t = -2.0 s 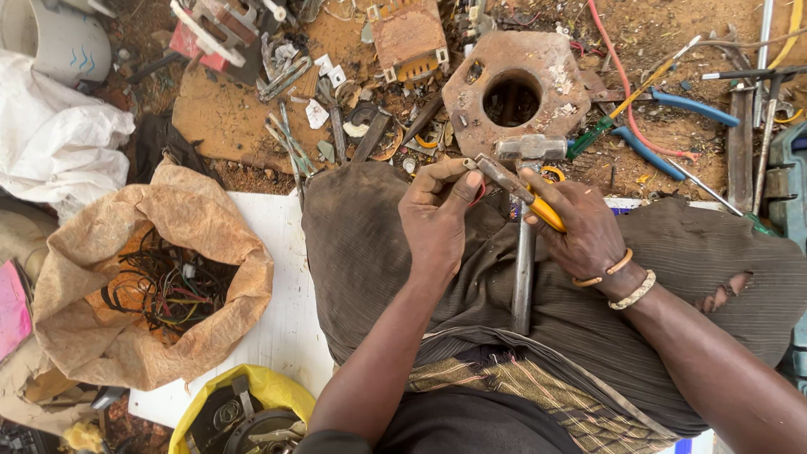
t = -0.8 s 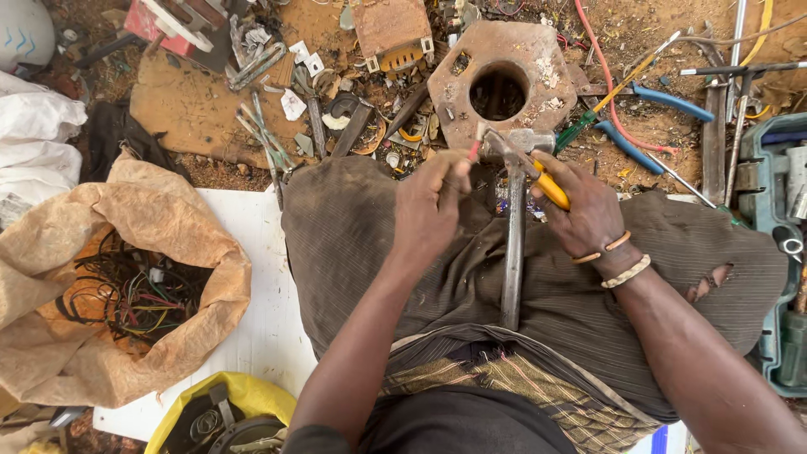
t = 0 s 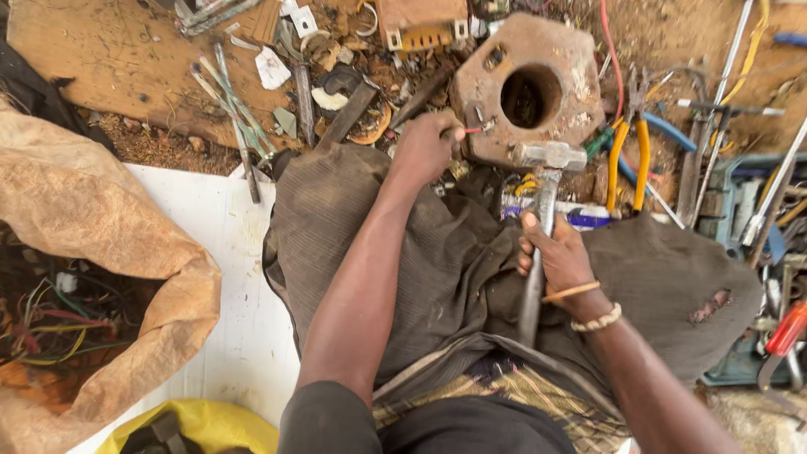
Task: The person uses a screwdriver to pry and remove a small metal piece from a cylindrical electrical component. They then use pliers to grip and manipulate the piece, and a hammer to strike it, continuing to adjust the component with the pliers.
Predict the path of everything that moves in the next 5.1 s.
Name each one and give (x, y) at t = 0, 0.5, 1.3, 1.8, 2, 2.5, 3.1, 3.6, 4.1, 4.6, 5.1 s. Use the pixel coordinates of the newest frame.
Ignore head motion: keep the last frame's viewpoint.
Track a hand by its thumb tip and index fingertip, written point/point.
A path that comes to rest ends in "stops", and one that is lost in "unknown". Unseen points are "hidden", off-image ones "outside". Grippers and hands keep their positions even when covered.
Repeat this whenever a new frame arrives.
yellow-handled pliers: (630, 131) (630, 131) (630, 131) (630, 131) (630, 131) (629, 125) (619, 136) (586, 159) (545, 185) (541, 191) (546, 198)
steel hammer: (543, 227) (564, 188) (555, 203) (554, 213) (555, 223) stops
short red wire with small metal terminal: (473, 130) (481, 135) (482, 137) (482, 135) (479, 138) (485, 151) (506, 213) (516, 166) (502, 140) (507, 154) (511, 159)
left hand: (465, 131)/(461, 129) (469, 133)/(473, 129) (468, 133)/(473, 129) (471, 138)/(473, 132) (475, 144)/(473, 142) (473, 156)/(471, 152) (494, 214)/(486, 216) (512, 180)/(497, 179) (504, 154)/(505, 131) (506, 163)/(510, 145) (523, 168)/(522, 146)
right hand: (529, 216)/(523, 218) (547, 213)/(583, 169) (538, 212)/(576, 174) (539, 210)/(544, 199) (610, 184)/(619, 170) (590, 134)/(646, 92) (601, 144)/(649, 113) (591, 179)/(579, 179) (567, 208)/(541, 169) (566, 215)/(535, 180) (566, 219)/(543, 221)

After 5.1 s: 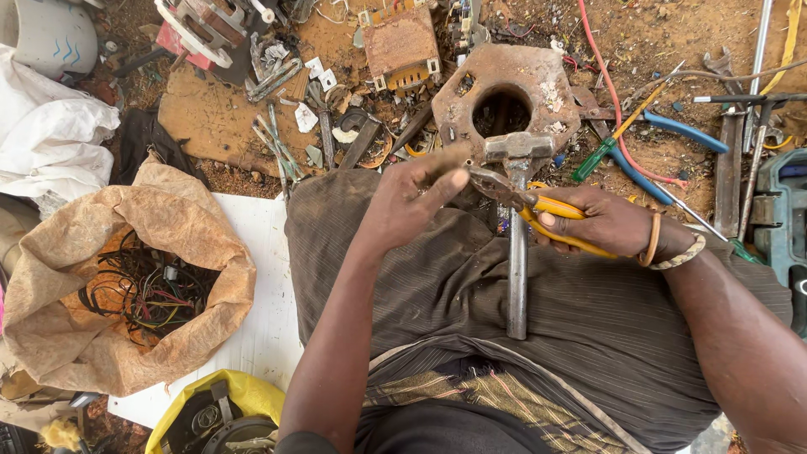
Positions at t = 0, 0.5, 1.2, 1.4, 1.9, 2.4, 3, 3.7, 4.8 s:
yellow-handled pliers: (530, 206) (520, 208) (528, 197) (525, 195) (516, 215) (515, 214) (536, 196) (517, 220) (524, 219)
short red wire with small metal terminal: (468, 168) (460, 176) (448, 213) (446, 208) (452, 183) (455, 190) (456, 191) (448, 157) (460, 207)
left hand: (461, 172)/(468, 154) (452, 177)/(451, 164) (457, 182)/(447, 191) (457, 183)/(466, 178) (456, 183)/(461, 174) (460, 179)/(437, 203) (464, 211)/(457, 183) (461, 176)/(446, 204) (465, 214)/(452, 193)
right hand: (537, 223)/(525, 227) (506, 228)/(510, 201) (541, 216)/(529, 172) (528, 213)/(513, 166) (506, 234)/(497, 209) (512, 230)/(511, 186) (525, 212)/(522, 170) (505, 231)/(502, 194) (516, 234)/(500, 194)

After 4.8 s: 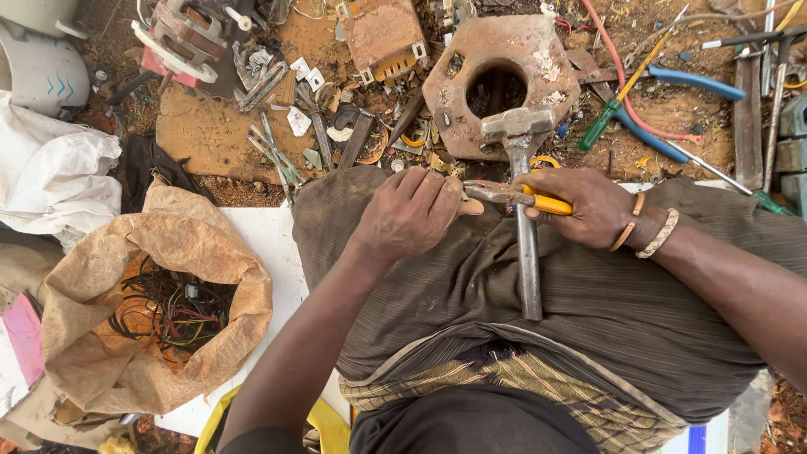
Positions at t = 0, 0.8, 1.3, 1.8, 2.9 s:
yellow-handled pliers: (530, 197) (534, 185) (532, 202) (537, 182) (536, 189)
left hand: (467, 200)/(451, 181) (446, 189)/(447, 200) (464, 215)/(455, 198) (465, 181)/(468, 219) (458, 206)/(462, 180)
right hand: (522, 214)/(501, 174) (541, 197)/(514, 150) (530, 217)/(507, 177) (536, 184)/(523, 144) (537, 207)/(506, 149)

